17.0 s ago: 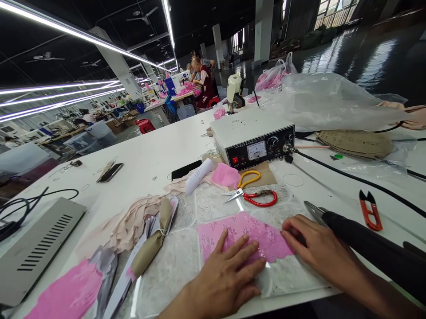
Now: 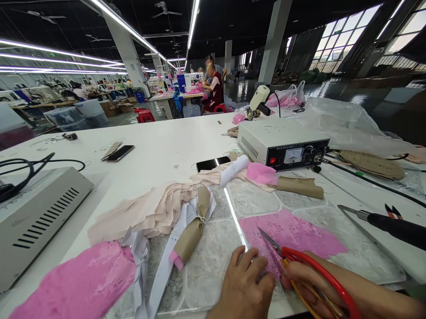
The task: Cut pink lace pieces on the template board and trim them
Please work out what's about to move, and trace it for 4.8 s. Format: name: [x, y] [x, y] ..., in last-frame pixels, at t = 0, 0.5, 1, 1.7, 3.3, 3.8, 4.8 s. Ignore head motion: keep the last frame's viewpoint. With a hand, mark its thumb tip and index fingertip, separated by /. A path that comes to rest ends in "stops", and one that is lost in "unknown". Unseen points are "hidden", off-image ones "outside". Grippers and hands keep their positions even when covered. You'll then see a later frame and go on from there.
red and yellow handled scissors: [293, 261] [291, 258] [289, 256] hidden hidden [332, 227] [341, 233]
left hand: [273, 274]/[275, 277] [270, 273]/[274, 276] [272, 274]/[274, 277] [270, 273]/[273, 275] [259, 268]/[266, 268] [271, 279]/[281, 268] [291, 294]/[294, 272]

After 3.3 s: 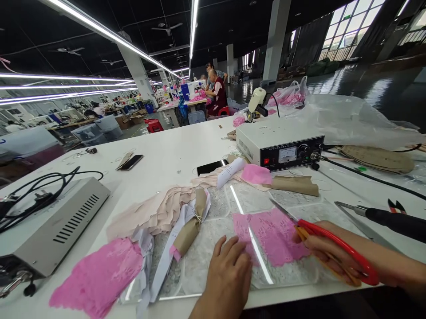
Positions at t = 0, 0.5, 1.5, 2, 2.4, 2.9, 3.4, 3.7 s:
red and yellow handled scissors: hidden [323, 223] [332, 229] [337, 232] [357, 232] [341, 234] [344, 241] [347, 246]
left hand: [247, 260]/[253, 260] [257, 269]/[267, 261] [274, 283]/[278, 263] [273, 280]/[277, 262] [288, 277]/[291, 260] [292, 275]/[291, 258] [273, 266]/[282, 263] [276, 262]/[282, 261]

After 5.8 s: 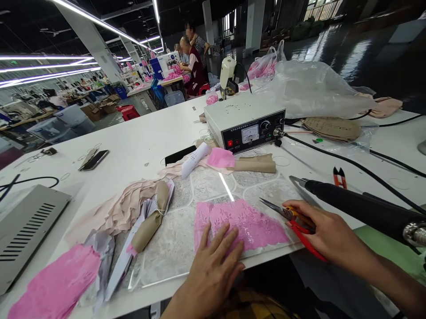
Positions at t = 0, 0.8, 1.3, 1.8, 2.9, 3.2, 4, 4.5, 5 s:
red and yellow handled scissors: hidden [303, 219] [297, 217] [292, 216] [276, 208] [272, 206] [271, 207] [288, 233] [285, 242]
left hand: [238, 262]/[245, 245] [260, 216]/[264, 217] [259, 215]/[264, 219] [247, 214]/[252, 217] [211, 216]/[213, 217] [212, 215]/[213, 215] [209, 212]/[212, 214] [233, 277]/[240, 260] [224, 271]/[232, 254]

